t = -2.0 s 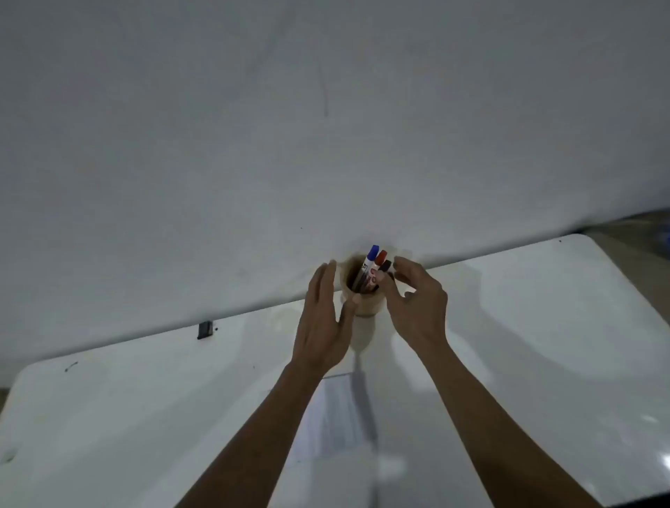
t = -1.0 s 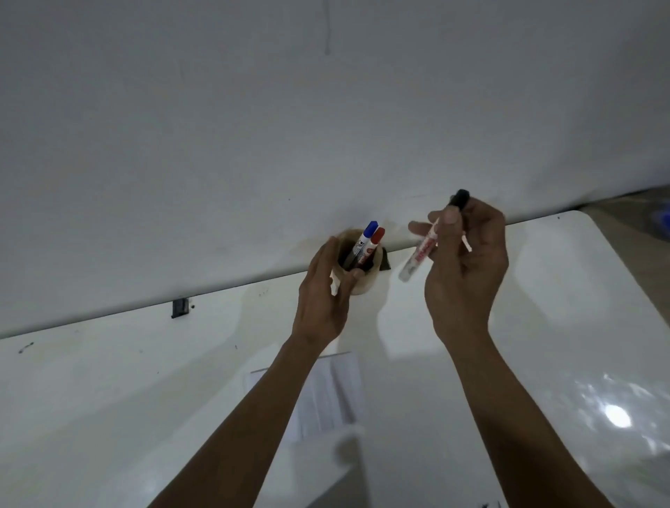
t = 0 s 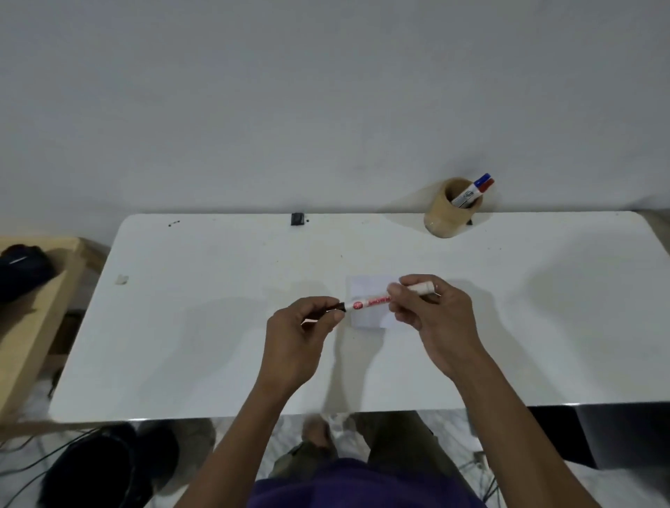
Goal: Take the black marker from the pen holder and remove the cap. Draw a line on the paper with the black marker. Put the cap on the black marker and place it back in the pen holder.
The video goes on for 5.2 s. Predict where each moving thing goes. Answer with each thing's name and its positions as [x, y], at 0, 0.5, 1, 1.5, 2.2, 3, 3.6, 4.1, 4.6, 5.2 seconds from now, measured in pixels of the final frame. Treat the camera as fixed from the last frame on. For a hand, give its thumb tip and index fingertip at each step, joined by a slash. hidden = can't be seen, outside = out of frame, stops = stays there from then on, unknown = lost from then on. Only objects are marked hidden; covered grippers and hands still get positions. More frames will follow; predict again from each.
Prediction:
black marker: [381, 300] [387, 281] [435, 251] [428, 253] [392, 276] [390, 280] [392, 281] [399, 267] [402, 249] [396, 229]
black marker cap: [337, 308] [350, 302] [313, 262] [311, 255] [311, 255] [311, 255] [311, 255] [311, 255] [309, 253] [325, 246]
left hand: [336, 313]/[338, 304] [344, 300]/[346, 320] [314, 265]/[312, 265] [307, 261]/[285, 244] [353, 311]/[349, 287] [358, 317]/[350, 291] [357, 316]/[351, 292] [358, 316]/[352, 293] [315, 248]/[309, 235] [326, 252]/[327, 246]
right hand: [394, 291]/[399, 284] [384, 273]/[376, 282] [427, 246]/[423, 247] [409, 254]/[418, 250] [369, 274]/[375, 273] [366, 277]/[375, 279] [366, 280]/[375, 283] [372, 268]/[385, 264] [381, 250]/[389, 239] [389, 220]/[385, 224]

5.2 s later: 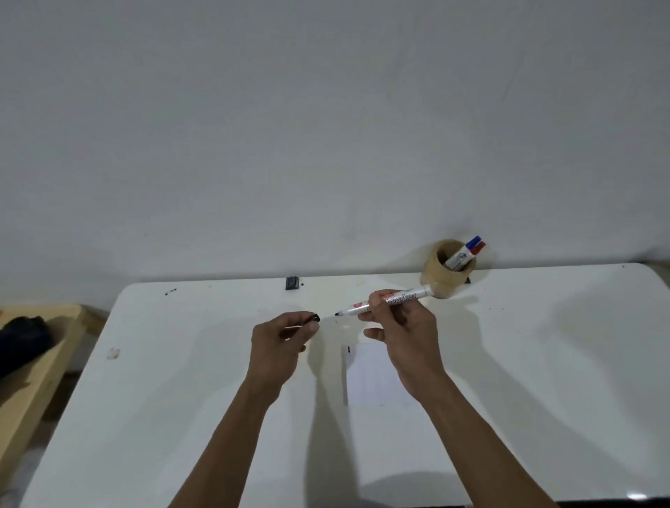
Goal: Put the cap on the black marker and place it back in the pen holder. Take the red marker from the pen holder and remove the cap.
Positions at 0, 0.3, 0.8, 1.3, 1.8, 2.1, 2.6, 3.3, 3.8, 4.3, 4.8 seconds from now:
black marker: [384, 302] [359, 328] [388, 333] [431, 304] [480, 271] [492, 226] [459, 248] [457, 255] stops
black marker cap: [314, 318] [303, 345] [336, 346] [388, 285] [486, 242] [522, 203] [481, 231] [474, 243] stops
red marker: [464, 261] [464, 261] [464, 261] [464, 261] [464, 261] [464, 261] [464, 261] [465, 262] [531, 230] [415, 332] [351, 386]
red marker cap: [478, 247] [478, 247] [478, 247] [478, 247] [478, 247] [478, 247] [480, 249] [481, 251] [566, 214] [407, 326] [308, 395]
left hand: [314, 326]/[315, 320] [302, 355]/[304, 345] [338, 354]/[341, 346] [394, 292]/[398, 288] [462, 267]/[447, 249] [469, 278]/[425, 242] [472, 271]/[442, 243] [472, 270]/[462, 237] [470, 272]/[438, 239] [401, 317]/[401, 309] [299, 399]/[306, 394]
right hand: [375, 296]/[371, 299] [343, 324]/[343, 329] [367, 333]/[367, 336] [445, 315]/[455, 311] [478, 276]/[492, 235] [501, 218]/[532, 188] [476, 233]/[483, 224] [472, 253]/[480, 255] [561, 213]/[561, 216] [399, 343]/[418, 325] [359, 389]/[370, 374]

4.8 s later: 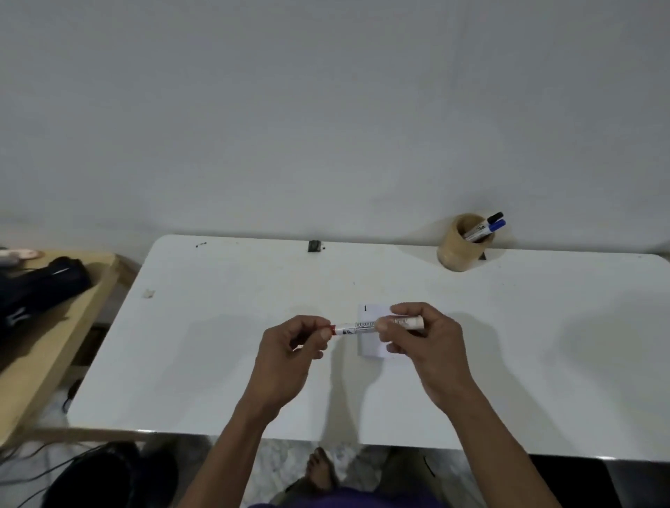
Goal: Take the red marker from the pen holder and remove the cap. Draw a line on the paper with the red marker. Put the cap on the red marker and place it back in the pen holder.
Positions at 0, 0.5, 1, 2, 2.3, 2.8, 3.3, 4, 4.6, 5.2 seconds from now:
red marker: [372, 327] [411, 321] [417, 306] [409, 302] [406, 304] [403, 304] [403, 307] [413, 290] [423, 284] [372, 278]
red marker cap: [332, 330] [335, 341] [313, 289] [315, 289] [315, 289] [315, 289] [315, 289] [315, 289] [312, 291] [308, 293]
left hand: [324, 334]/[330, 330] [331, 337]/[334, 349] [317, 290]/[314, 288] [365, 340]/[359, 320] [366, 341]/[359, 320] [366, 340]/[359, 319] [366, 340]/[359, 319] [365, 337]/[358, 323] [317, 285]/[315, 295] [302, 298]/[305, 292]
right hand: [380, 327]/[390, 317] [399, 319]/[392, 320] [409, 303]/[404, 304] [384, 306]/[391, 304] [383, 305]/[392, 308] [379, 303]/[389, 307] [380, 308]/[390, 312] [385, 293]/[397, 291] [404, 281]/[413, 276] [359, 275]/[368, 274]

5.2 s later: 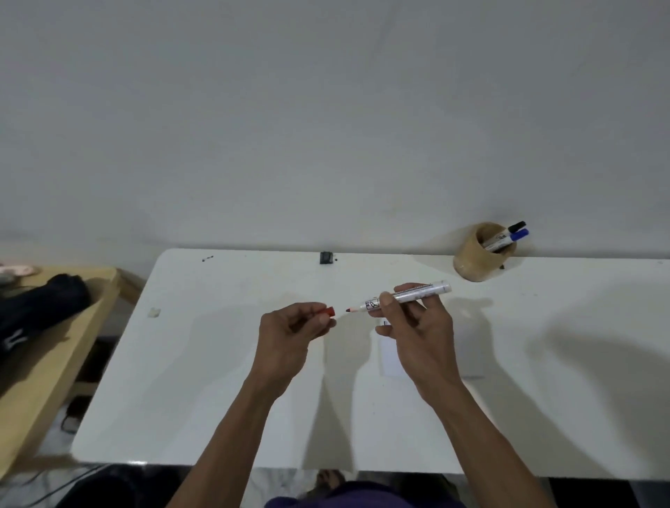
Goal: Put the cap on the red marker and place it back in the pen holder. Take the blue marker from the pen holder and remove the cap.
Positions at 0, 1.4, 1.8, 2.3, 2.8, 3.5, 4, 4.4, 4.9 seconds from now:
red marker: [400, 297] [454, 289] [528, 257] [535, 209] [498, 234] stops
red marker cap: [328, 312] [432, 263] [545, 227] [566, 190] [519, 221] [515, 226] stops
blue marker: [499, 244] [499, 244] [499, 244] [499, 244] [499, 244] [501, 245] [600, 221] [479, 294] [407, 339]
blue marker cap: [519, 234] [519, 234] [519, 234] [519, 234] [519, 234] [524, 237] [652, 197] [472, 281] [369, 332]
left hand: [322, 318]/[324, 312] [435, 267]/[439, 256] [497, 246]/[489, 228] [510, 258]/[468, 225] [511, 254]/[486, 226] [510, 252]/[496, 221] [502, 266]/[470, 227] [464, 267]/[462, 266] [360, 324]/[363, 326]
right hand: [385, 295]/[394, 293] [465, 304]/[473, 297] [525, 258]/[554, 214] [541, 202]/[575, 179] [514, 223]/[522, 215] [517, 235]/[522, 239] [644, 189]/[640, 197] [459, 298]/[483, 277] [417, 347]/[428, 334]

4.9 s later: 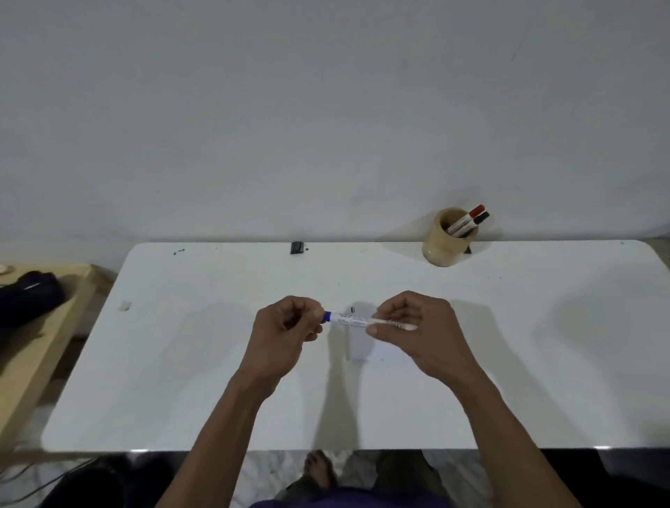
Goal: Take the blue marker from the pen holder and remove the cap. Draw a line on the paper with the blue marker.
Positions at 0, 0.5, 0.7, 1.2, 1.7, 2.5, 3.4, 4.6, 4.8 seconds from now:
blue marker: [364, 323] [376, 321] [407, 301] [406, 298] [405, 307] [394, 306] [395, 308] [407, 295] [385, 301]
blue marker cap: [326, 316] [323, 335] [311, 322] [308, 295] [310, 295] [310, 295] [310, 295] [315, 305] [316, 308]
left hand: [318, 310]/[321, 311] [316, 332]/[320, 349] [309, 322]/[309, 329] [306, 298]/[306, 297] [350, 340]/[339, 320] [359, 350]/[348, 321] [358, 349]/[347, 322] [297, 316]/[297, 324] [311, 313]/[317, 311]
right hand: [370, 329]/[381, 317] [362, 317]/[356, 320] [398, 297]/[394, 299] [395, 293]/[394, 297] [380, 308]/[386, 303] [371, 305]/[379, 305] [371, 309]/[379, 310] [383, 291]/[388, 290] [362, 292]/[364, 302]

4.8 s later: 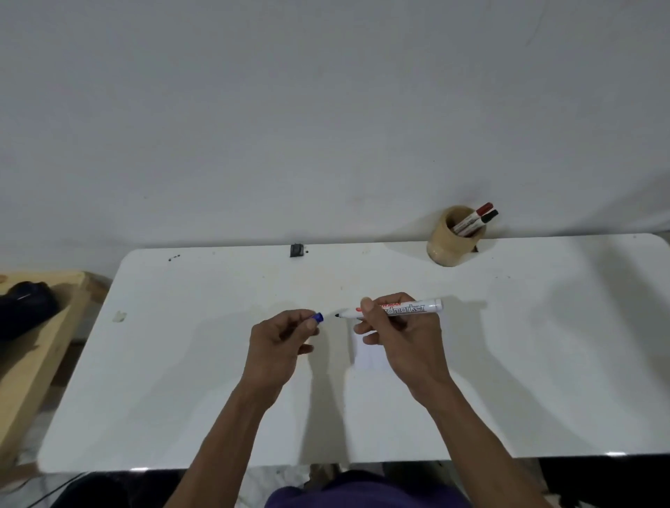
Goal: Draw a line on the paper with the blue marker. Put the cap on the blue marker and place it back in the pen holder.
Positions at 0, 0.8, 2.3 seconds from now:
blue marker: [390, 310] [383, 327] [477, 207]
blue marker cap: [317, 317] [328, 334] [496, 194]
left hand: [312, 323]/[319, 320] [326, 336]/[334, 335] [481, 238]/[453, 210]
right hand: [365, 302]/[368, 311] [345, 326]/[352, 331] [489, 197]/[499, 188]

